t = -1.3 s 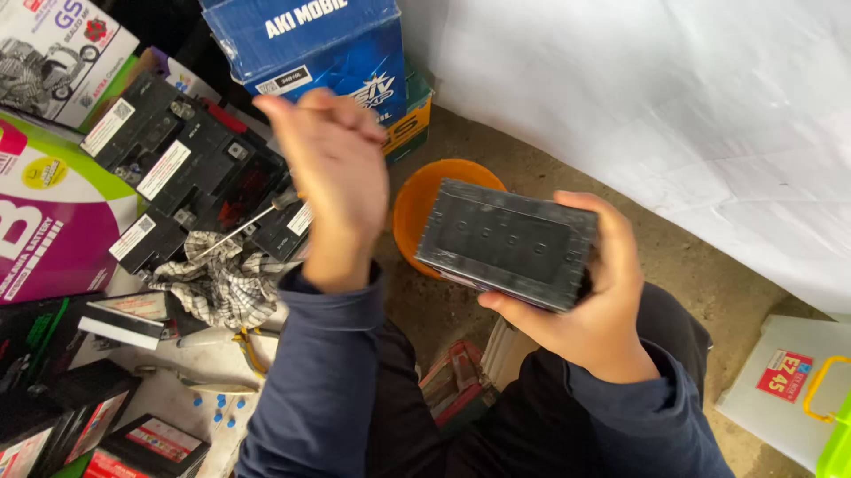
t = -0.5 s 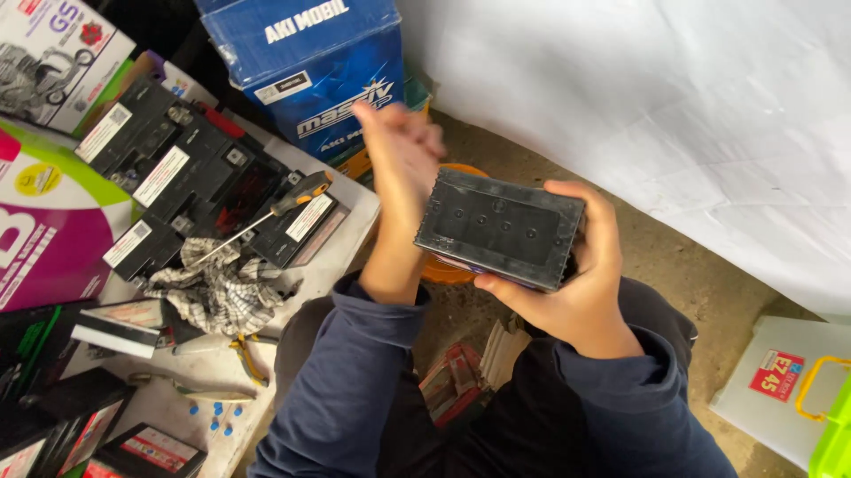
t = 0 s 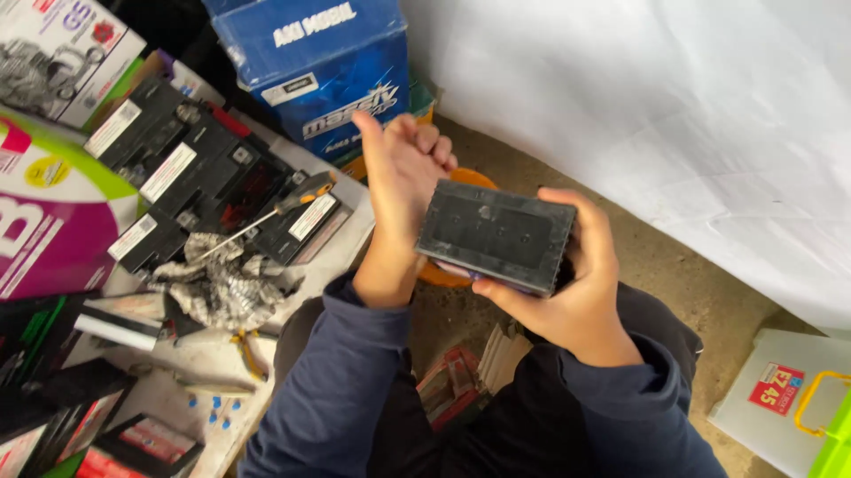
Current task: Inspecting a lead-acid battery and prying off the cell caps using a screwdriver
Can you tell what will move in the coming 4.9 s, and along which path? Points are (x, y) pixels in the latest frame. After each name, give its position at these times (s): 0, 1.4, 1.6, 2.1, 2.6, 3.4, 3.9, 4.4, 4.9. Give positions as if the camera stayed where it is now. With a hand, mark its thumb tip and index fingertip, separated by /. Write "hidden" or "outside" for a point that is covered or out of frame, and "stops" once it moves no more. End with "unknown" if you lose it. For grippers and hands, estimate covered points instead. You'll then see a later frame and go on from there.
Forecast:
small black lead-acid battery: (496, 238) (503, 184) (483, 189) (503, 184) (480, 196) (476, 207) (479, 217) (478, 208) (487, 207)
left hand: (349, 122)/(409, 138) (324, 118)/(372, 139) (319, 115)/(369, 133) (320, 111)/(366, 128) (419, 135)/(469, 134) (411, 157)/(450, 161) (414, 171)/(452, 168) (416, 163)/(453, 169) (427, 157)/(464, 169)
right hand: (484, 286)/(548, 197) (475, 227)/(561, 164) (461, 220)/(527, 164) (459, 223)/(555, 163) (445, 228)/(516, 164) (451, 252)/(520, 175) (454, 268)/(528, 190) (460, 252)/(519, 182) (466, 249)/(528, 182)

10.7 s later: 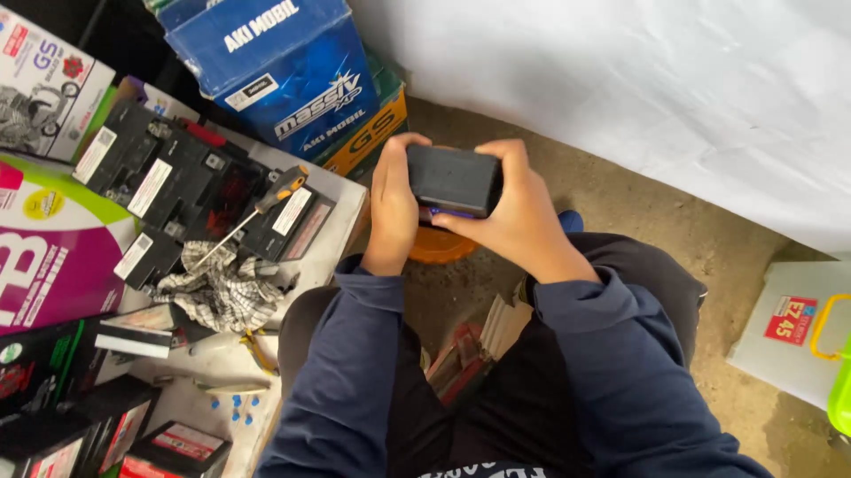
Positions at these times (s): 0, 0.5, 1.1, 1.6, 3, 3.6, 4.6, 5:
small black lead-acid battery: (453, 182) (449, 179) (456, 171) (452, 179) (440, 184) (439, 192) (437, 193) (444, 198)
left hand: (388, 143)/(431, 143) (377, 139)/(417, 139) (394, 131)/(428, 134) (381, 137)/(423, 144) (357, 145)/(408, 143) (353, 154)/(406, 159) (370, 156)/(412, 161) (367, 158)/(418, 166)
right hand: (442, 224)/(484, 153) (439, 219)/(484, 150) (442, 213)/(485, 143) (438, 223)/(487, 149) (434, 226)/(475, 151) (431, 233)/(469, 159) (436, 231)/(465, 164) (440, 235)/(467, 157)

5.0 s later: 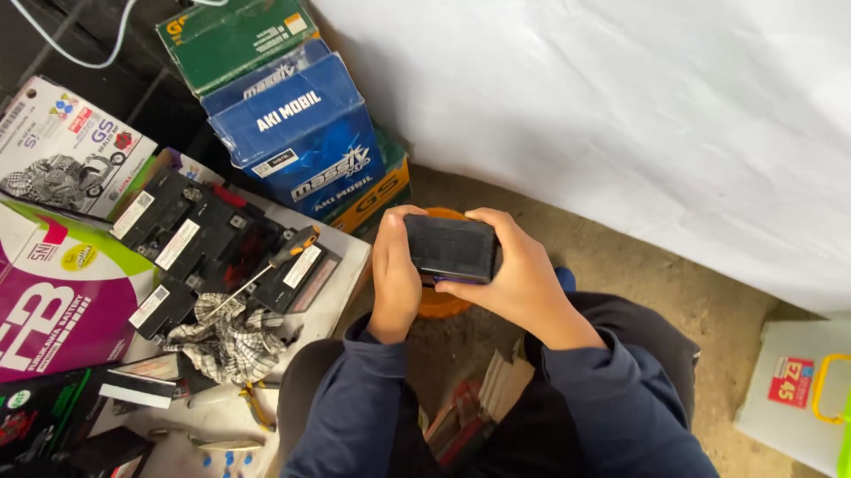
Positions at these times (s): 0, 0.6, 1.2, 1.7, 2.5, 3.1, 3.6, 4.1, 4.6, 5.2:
small black lead-acid battery: (451, 250) (451, 250) (449, 243) (456, 235) (450, 236) (456, 233) (453, 235) (451, 233) (457, 235) (450, 256)
left hand: (382, 215)/(427, 220) (377, 218)/(423, 217) (378, 211)/(421, 208) (396, 199)/(438, 206) (331, 200)/(351, 170) (328, 194)/(344, 181) (334, 195)/(358, 182) (347, 193)/(374, 187) (348, 193)/(371, 186) (342, 187)/(365, 182)
right hand: (447, 284)/(472, 214) (445, 287)/(470, 218) (444, 279)/(472, 208) (454, 271)/(476, 212) (439, 263)/(463, 203) (440, 253)/(477, 203) (439, 258)/(475, 204) (440, 256)/(469, 201) (442, 264)/(473, 203) (441, 282)/(459, 220)

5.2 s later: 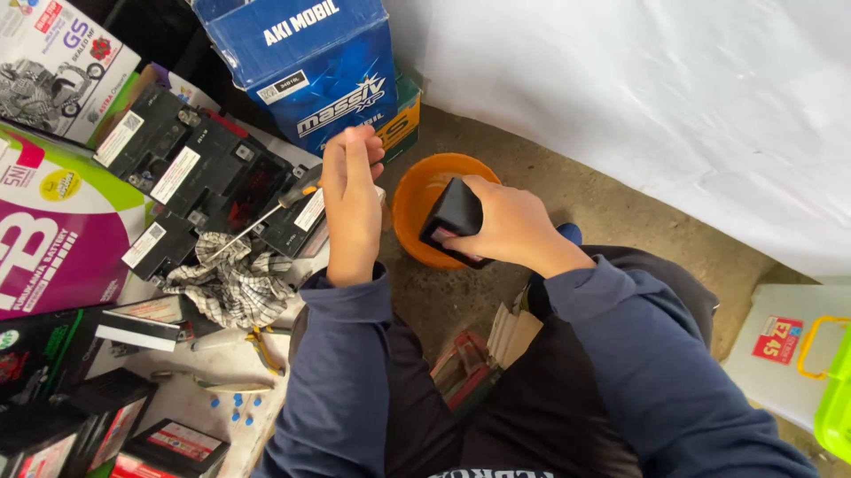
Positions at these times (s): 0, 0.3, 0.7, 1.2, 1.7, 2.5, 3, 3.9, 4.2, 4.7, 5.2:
small black lead-acid battery: (455, 219) (455, 202) (456, 207) (460, 203) (469, 181) (479, 168) (470, 175) (482, 171) (478, 170) (481, 177) (477, 189)
left hand: (350, 133)/(372, 131) (355, 139)/(378, 139) (389, 139)/(398, 139) (478, 204)/(460, 150) (461, 148)/(449, 145) (460, 167)/(445, 138) (449, 154)/(441, 142) (456, 158)/(451, 137) (449, 154)/(448, 140) (458, 154)/(453, 145) (436, 161)/(437, 162)
right hand: (445, 246)/(466, 182) (448, 229)/(470, 171) (447, 236)/(469, 172) (447, 229)/(463, 164) (512, 140)/(499, 123) (504, 138)/(488, 119) (492, 140)/(482, 119) (515, 133)/(506, 113) (508, 133)/(505, 115) (501, 136)/(506, 124) (497, 166)/(501, 119)

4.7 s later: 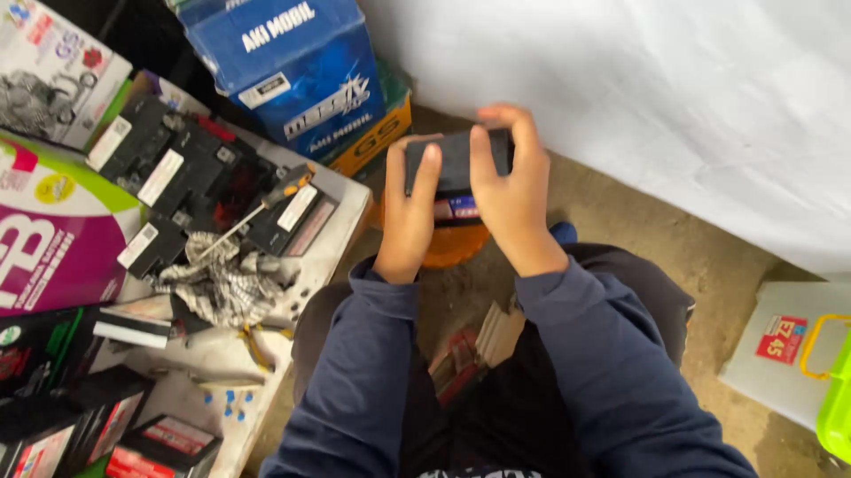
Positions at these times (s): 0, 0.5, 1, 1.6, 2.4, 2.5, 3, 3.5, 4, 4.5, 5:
small black lead-acid battery: (457, 171) (452, 183) (473, 171) (473, 173) (446, 161) (441, 160) (470, 173) (457, 177) (447, 171) (464, 178) (461, 176)
left hand: (434, 149)/(433, 140) (413, 156)/(418, 158) (443, 159)/(443, 135) (445, 156)/(445, 135) (425, 148)/(418, 123) (415, 144)/(409, 119) (448, 159)/(441, 129) (438, 166)/(429, 136) (419, 150)/(418, 130) (447, 164)/(437, 147) (438, 162)/(429, 146)
right hand: (475, 130)/(480, 118) (464, 159)/(470, 112) (500, 144)/(501, 107) (499, 140)/(498, 121) (528, 105)/(516, 54) (715, 46)/outside (629, 60)/(613, 22) (644, 62)/(600, 27) (459, 206)/(487, 94) (488, 166)/(493, 124) (485, 167)/(491, 132)

